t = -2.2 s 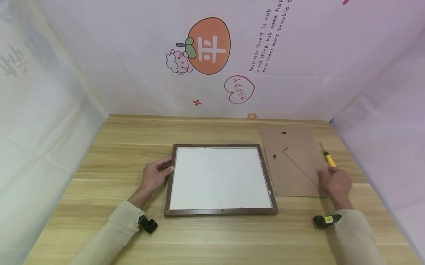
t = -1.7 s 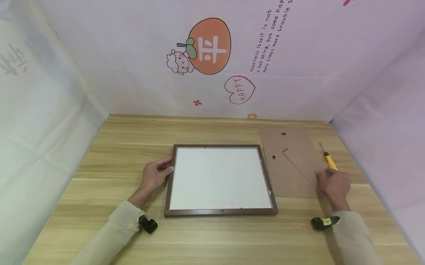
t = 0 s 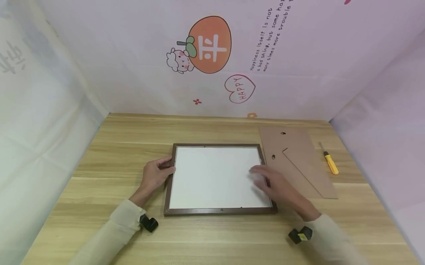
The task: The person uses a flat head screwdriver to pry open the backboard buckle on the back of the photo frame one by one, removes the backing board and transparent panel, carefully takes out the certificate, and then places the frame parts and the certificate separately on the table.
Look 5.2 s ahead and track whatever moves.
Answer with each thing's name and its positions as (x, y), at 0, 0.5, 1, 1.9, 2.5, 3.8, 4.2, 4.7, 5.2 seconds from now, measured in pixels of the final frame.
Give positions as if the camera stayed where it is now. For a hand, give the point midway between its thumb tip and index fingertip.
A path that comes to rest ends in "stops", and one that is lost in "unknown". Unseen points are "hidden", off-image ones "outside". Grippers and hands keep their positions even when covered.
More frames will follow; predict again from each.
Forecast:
pink-bordered certificate: (219, 177) (218, 178) (218, 179) (217, 176) (217, 173) (219, 160) (226, 135) (222, 130) (223, 136)
brown wooden photo frame: (219, 178) (218, 179) (218, 181) (218, 181) (218, 181) (218, 189) (218, 196) (218, 203) (218, 203)
left hand: (177, 163) (177, 165) (176, 165) (176, 165) (176, 165) (174, 173) (173, 178) (172, 182) (172, 182)
right hand: (258, 176) (238, 192) (236, 196) (240, 195) (265, 189) (268, 160) (273, 133) (262, 124) (261, 127)

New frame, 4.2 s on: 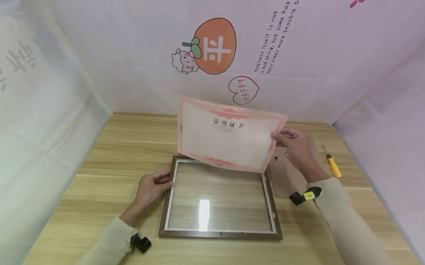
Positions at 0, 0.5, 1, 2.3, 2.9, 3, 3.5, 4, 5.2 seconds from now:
pink-bordered certificate: (229, 135) (225, 131) (226, 137) (219, 141) stops
right hand: (276, 134) (265, 126) (263, 128) (259, 145) (260, 145) (260, 145) (261, 148) (264, 148) (263, 163)

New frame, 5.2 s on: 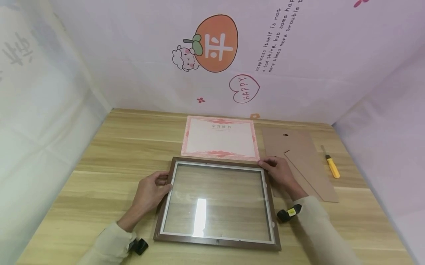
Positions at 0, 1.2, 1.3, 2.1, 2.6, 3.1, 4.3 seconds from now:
transparent panel: (218, 201) (218, 201) (218, 200) (218, 194) (208, 186) (142, 160) (133, 166)
left hand: (174, 179) (217, 223) (216, 225) (218, 216) (192, 183) (125, 136) (118, 154)

